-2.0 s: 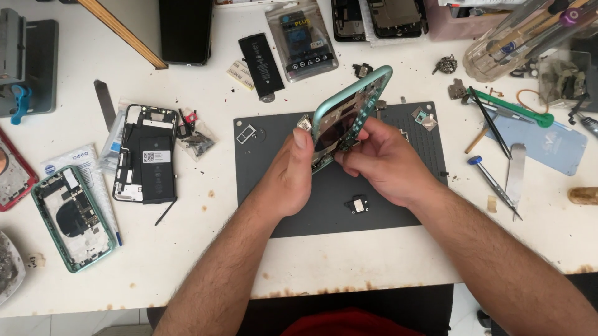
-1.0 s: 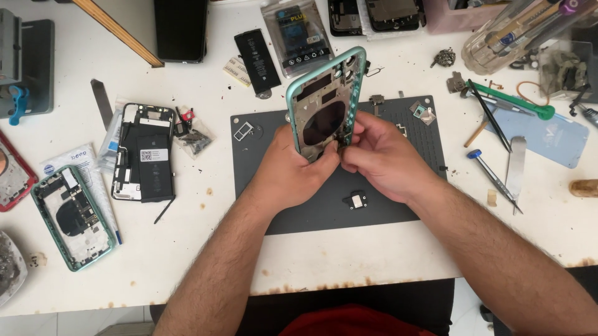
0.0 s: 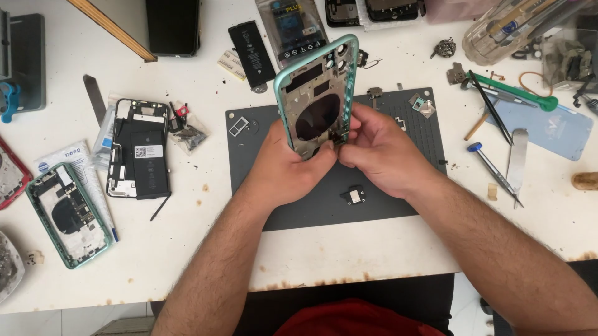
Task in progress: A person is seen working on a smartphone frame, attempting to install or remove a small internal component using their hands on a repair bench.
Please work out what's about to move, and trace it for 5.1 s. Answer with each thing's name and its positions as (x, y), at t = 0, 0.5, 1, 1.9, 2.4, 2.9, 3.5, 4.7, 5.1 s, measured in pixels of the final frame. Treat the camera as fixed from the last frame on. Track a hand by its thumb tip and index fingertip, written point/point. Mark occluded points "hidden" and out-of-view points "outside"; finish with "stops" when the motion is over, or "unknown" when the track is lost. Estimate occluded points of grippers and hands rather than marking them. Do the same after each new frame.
mint green phone back housing: (318, 98) (327, 99) (291, 93) (316, 101) (319, 102) (322, 102) (316, 102) (324, 105) (324, 105)
small black and silver speaker module: (353, 195) (353, 195) (353, 195) (352, 144) (346, 147) (340, 147) (358, 150) (338, 151) (339, 153)
left hand: (333, 137)/(346, 134) (333, 133)/(336, 156) (250, 100)/(323, 96) (281, 93)/(331, 92) (287, 95)/(333, 94) (290, 94)/(335, 95) (284, 92)/(340, 98) (293, 94)/(342, 100) (292, 93)/(342, 99)
right hand: (341, 158)/(333, 133) (339, 155)/(341, 136) (363, 162)/(344, 133) (363, 144)/(353, 129) (358, 145)/(348, 133) (345, 148)/(337, 138) (369, 145)/(358, 138) (343, 149)/(335, 143) (343, 150)/(336, 142)

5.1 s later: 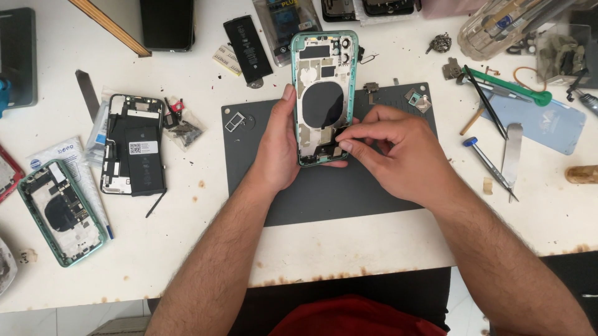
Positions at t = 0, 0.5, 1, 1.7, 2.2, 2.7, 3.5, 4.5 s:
mint green phone back housing: (323, 98) (322, 98) (315, 97) (313, 96) (312, 94) (316, 96) (316, 98) (321, 98)
left hand: (291, 86)/(341, 92) (296, 86)/(343, 95) (326, 131)/(328, 115) (319, 139)/(316, 115) (321, 137)/(328, 114) (328, 138)/(330, 119) (317, 138)/(317, 121) (329, 140)/(329, 121)

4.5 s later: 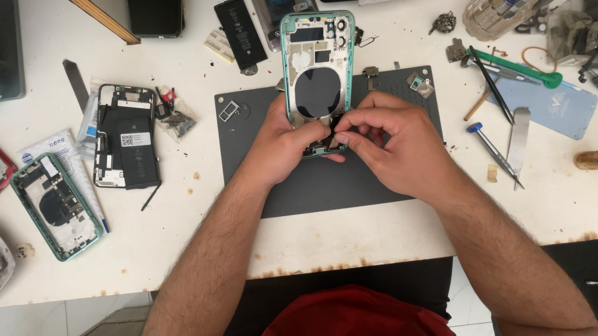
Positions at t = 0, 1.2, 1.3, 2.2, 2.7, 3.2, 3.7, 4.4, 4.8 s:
mint green phone back housing: (318, 84) (319, 85) (319, 85) (314, 82) (306, 80) stops
left hand: (327, 128)/(327, 109) (328, 126)/(324, 108) (328, 126)/(324, 107) (327, 131)/(336, 110) (321, 129)/(328, 99) (325, 130)/(327, 96) (324, 130)/(328, 106) (319, 132)/(323, 123) (329, 133)/(338, 103)
right hand: (338, 137)/(334, 130) (341, 134)/(334, 130) (341, 133)/(335, 129) (342, 128)/(332, 122) (337, 152)/(328, 121) (331, 145)/(331, 120) (332, 145)/(329, 124) (330, 148)/(329, 124) (334, 146)/(329, 122)

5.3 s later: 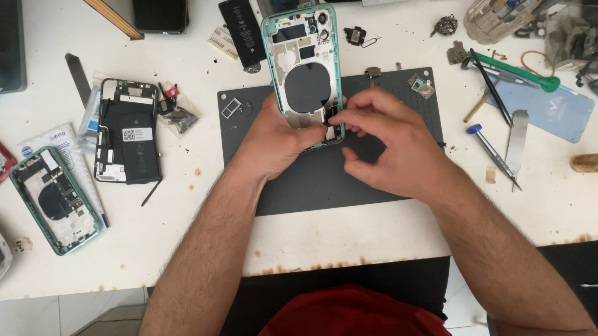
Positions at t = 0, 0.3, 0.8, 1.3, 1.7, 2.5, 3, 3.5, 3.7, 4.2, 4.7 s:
left hand: (326, 131)/(337, 105) (330, 131)/(343, 106) (329, 130)/(338, 104) (329, 123)/(336, 100) (328, 124)/(337, 103) (326, 124)/(324, 108) (329, 125)/(334, 110) (325, 126)/(326, 109) (325, 126)/(324, 111) (321, 132)/(326, 113) (329, 132)/(337, 107)
right hand: (345, 148)/(329, 122) (334, 147)/(333, 122) (335, 147)/(333, 121) (332, 148)/(333, 122) (330, 148)/(332, 122) (348, 136)/(332, 124) (341, 135)/(331, 124) (332, 158)/(329, 127) (330, 153)/(331, 129) stops

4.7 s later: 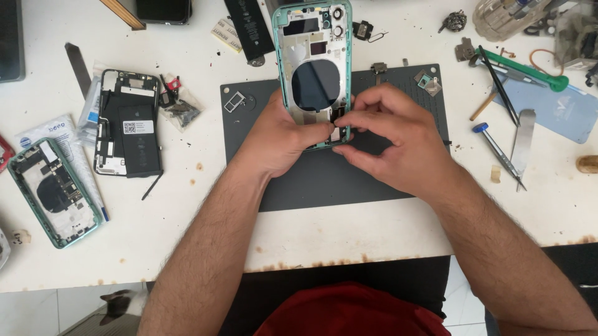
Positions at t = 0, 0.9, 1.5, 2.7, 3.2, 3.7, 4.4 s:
mint green phone back housing: (314, 77) (318, 77) (318, 68) (313, 61) (317, 63) (297, 74) (294, 90)
small black and silver speaker module: (335, 133) (338, 133) (341, 125) (342, 119) (345, 122) (332, 129) (325, 139)
left hand: (334, 128)/(343, 102) (340, 131)/(339, 102) (340, 116)/(334, 103) (335, 114)/(317, 100) (340, 121)/(324, 98) (328, 122)/(311, 103) (323, 136)/(300, 98)
right hand: (337, 148)/(338, 121) (337, 148)/(340, 123) (339, 137)/(341, 112) (345, 133)/(342, 109) (355, 121)/(360, 103) (556, 26)/(558, 3) (515, 74)/(506, 64)

